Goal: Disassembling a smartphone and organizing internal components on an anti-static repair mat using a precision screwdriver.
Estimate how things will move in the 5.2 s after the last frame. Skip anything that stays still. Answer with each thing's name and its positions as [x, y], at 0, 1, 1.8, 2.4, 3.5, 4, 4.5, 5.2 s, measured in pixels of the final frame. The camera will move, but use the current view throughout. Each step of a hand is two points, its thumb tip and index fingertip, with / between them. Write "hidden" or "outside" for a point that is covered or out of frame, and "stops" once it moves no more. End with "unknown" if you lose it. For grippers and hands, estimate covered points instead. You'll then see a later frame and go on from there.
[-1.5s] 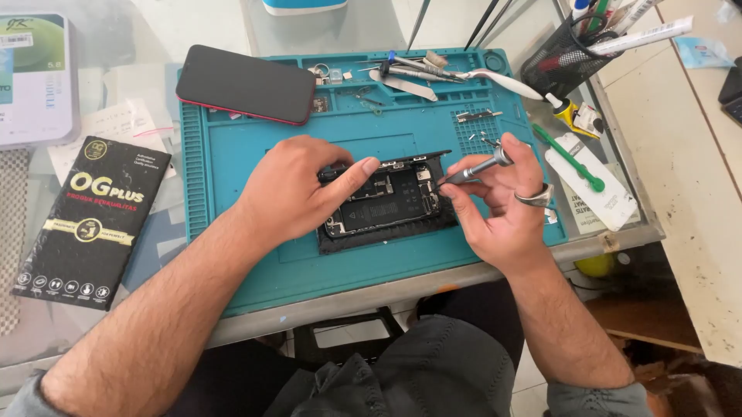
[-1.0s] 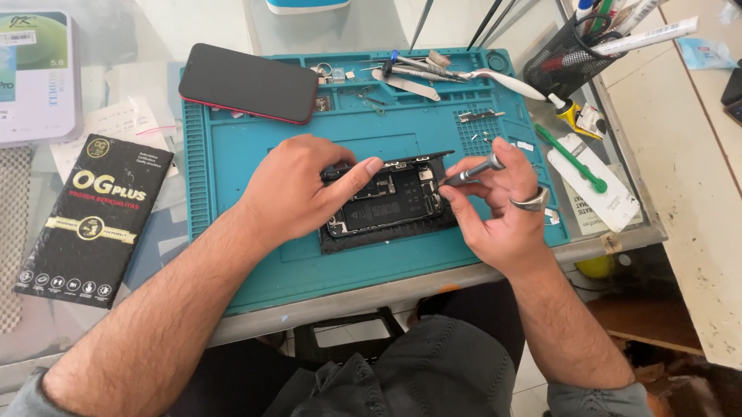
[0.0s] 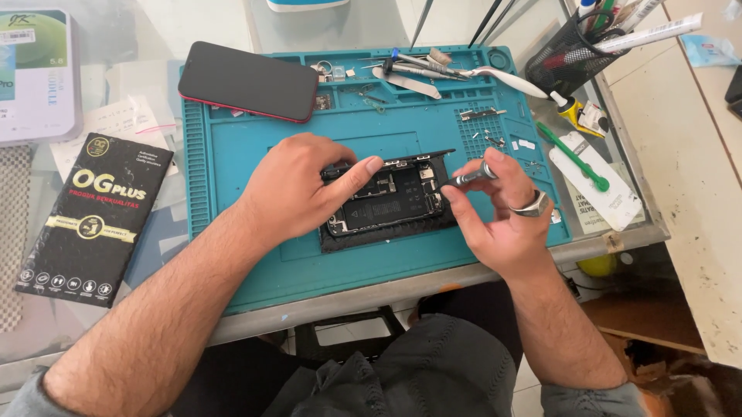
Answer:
silver precision screwdriver: [468, 177] [469, 177] [485, 177] [340, 373] [630, 118] [578, 106] [608, 100] [596, 101]
left hand: [379, 167]/[356, 170] [377, 165]/[356, 171] [377, 166]/[357, 171] [372, 173]/[360, 172] [379, 192]/[366, 173] [381, 221]/[368, 166] [373, 245]/[359, 174] [381, 242]/[359, 174]
right hand: [452, 191]/[494, 146] [449, 194]/[498, 145] [463, 192]/[528, 147] [368, 348]/[399, 358] [588, 133]/[622, 102] [545, 131]/[618, 70] [567, 120]/[665, 69] [556, 126]/[644, 70]

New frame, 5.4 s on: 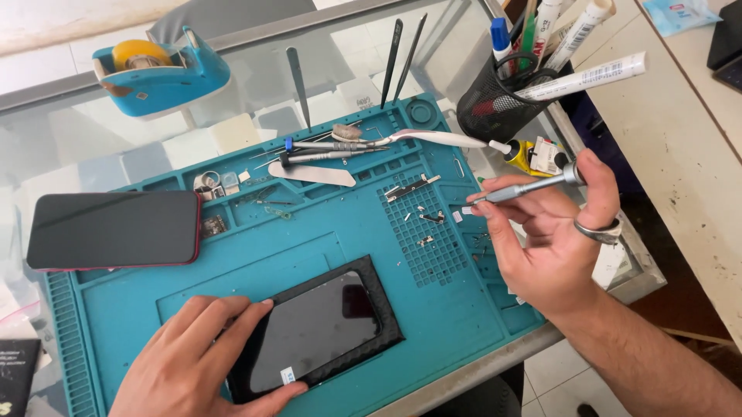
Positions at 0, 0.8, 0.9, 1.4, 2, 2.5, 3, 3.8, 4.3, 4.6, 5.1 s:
silver precision screwdriver: [525, 189] [519, 157] [488, 127] [446, 125] [447, 125] [514, 181] [515, 209] [478, 220] [515, 201] [510, 232] [488, 235]
left hand: [301, 385]/[266, 303] [300, 396]/[261, 307] [300, 401]/[261, 307] [298, 395]/[260, 311] [294, 392]/[259, 308] stops
right hand: [489, 211]/[574, 160] [477, 169]/[550, 126] [456, 148]/[505, 89] [427, 142]/[454, 103] [428, 143]/[458, 103] [484, 210]/[567, 124] [479, 230]/[560, 157] [477, 222]/[478, 186] [481, 219]/[570, 143] [469, 246]/[488, 198] [461, 253]/[459, 241]

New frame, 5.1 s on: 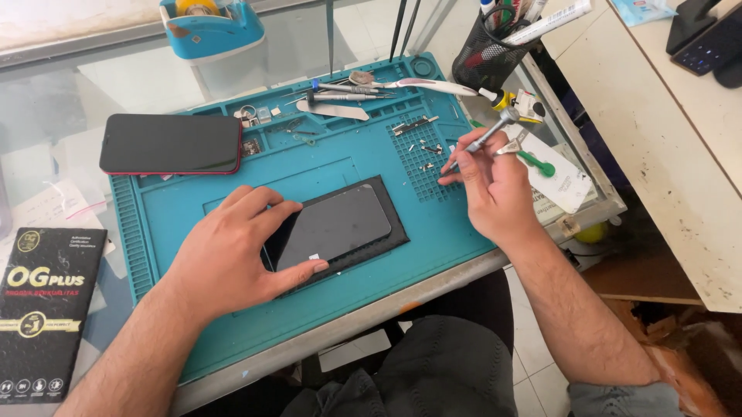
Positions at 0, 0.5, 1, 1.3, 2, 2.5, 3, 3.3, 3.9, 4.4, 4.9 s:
right hand: [461, 154]/[459, 149] [472, 149]/[474, 140] [467, 155]/[473, 131] stops

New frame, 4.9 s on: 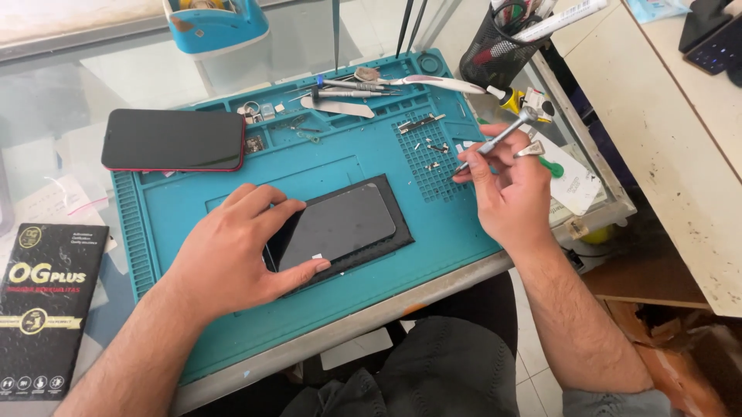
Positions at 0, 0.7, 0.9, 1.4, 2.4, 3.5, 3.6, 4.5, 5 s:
silver precision screwdriver: [496, 140] [501, 139] [508, 136] [485, 162] [399, 174] [393, 183] [395, 182] [392, 189] [389, 187]
left hand: [323, 265]/[300, 204] [319, 274]/[302, 204] [322, 270]/[301, 204] [307, 229]/[299, 205] [291, 202]/[296, 211] stops
right hand: [470, 156]/[479, 134] [474, 154]/[483, 130] [486, 150]/[493, 124] [450, 183]/[523, 115] [381, 198]/[414, 143] [392, 194]/[397, 164] [391, 196]/[401, 165] [381, 200]/[401, 163] [381, 202]/[400, 158]

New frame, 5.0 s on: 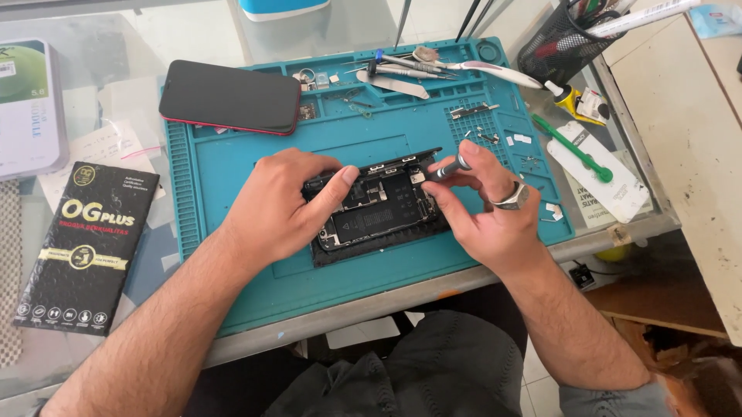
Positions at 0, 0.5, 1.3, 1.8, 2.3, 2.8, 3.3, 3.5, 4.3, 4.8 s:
silver precision screwdriver: [448, 169] [486, 166] [464, 177] [474, 173] [476, 173] [476, 173] [481, 175] [471, 178] [470, 178] [463, 179]
right hand: [433, 184]/[466, 140] [463, 185]/[526, 135] [452, 196]/[491, 150] [458, 192]/[506, 148] [460, 192]/[505, 147] [459, 193]/[505, 149] [462, 194]/[514, 152] [454, 199]/[503, 155] [456, 196]/[501, 153] [445, 199]/[483, 158]

